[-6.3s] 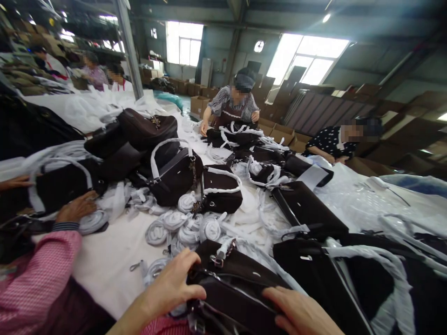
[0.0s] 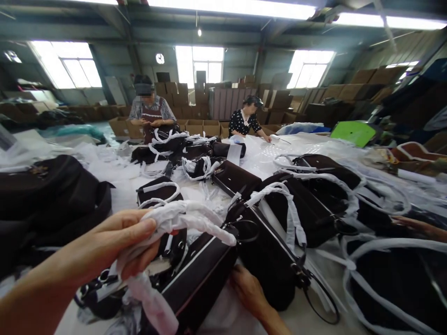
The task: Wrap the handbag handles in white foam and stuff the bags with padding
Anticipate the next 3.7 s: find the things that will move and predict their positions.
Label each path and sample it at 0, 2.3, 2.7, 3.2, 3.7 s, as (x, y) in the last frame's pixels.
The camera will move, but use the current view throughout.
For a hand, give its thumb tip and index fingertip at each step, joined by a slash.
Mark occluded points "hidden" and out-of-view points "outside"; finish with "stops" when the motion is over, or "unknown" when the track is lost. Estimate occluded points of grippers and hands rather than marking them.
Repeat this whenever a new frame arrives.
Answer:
white foam handle wrap: (178, 221) (194, 201) (196, 209) (196, 209) (192, 207)
left hand: (165, 228)/(169, 246) (195, 186)/(193, 191) (187, 198)/(191, 207) (185, 213)/(195, 217) (180, 212)/(183, 226)

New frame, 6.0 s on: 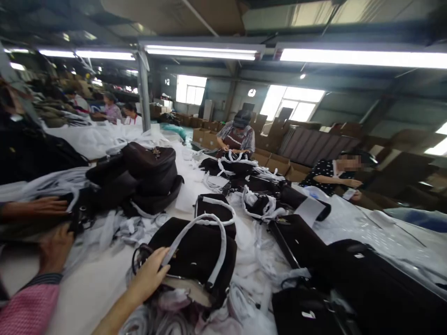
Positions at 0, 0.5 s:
left hand: (165, 266)/(171, 250) (151, 270)/(168, 250)

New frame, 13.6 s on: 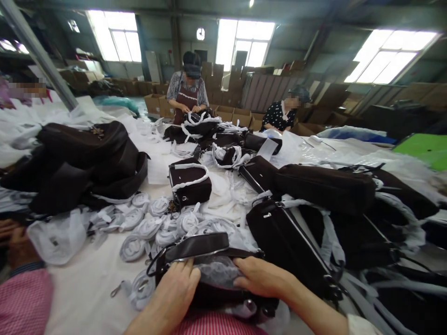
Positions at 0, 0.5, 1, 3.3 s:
clear plastic padding: (218, 271) (226, 264) hidden (215, 298)
left hand: (186, 282)/(195, 282) (194, 281)/(204, 277) (208, 295)/(212, 302) (209, 317)/(200, 319)
right hand: (237, 284)/(232, 275) (230, 316)/(220, 300) (243, 282)/(232, 264) (230, 315)/(218, 307)

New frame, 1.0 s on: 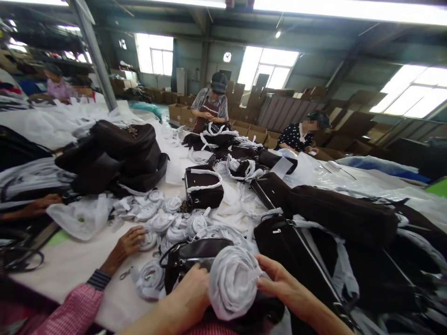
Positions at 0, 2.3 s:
left hand: (214, 291)/(216, 300) (213, 312)/(205, 311)
right hand: (252, 280)/(241, 264) (232, 317)/(220, 307)

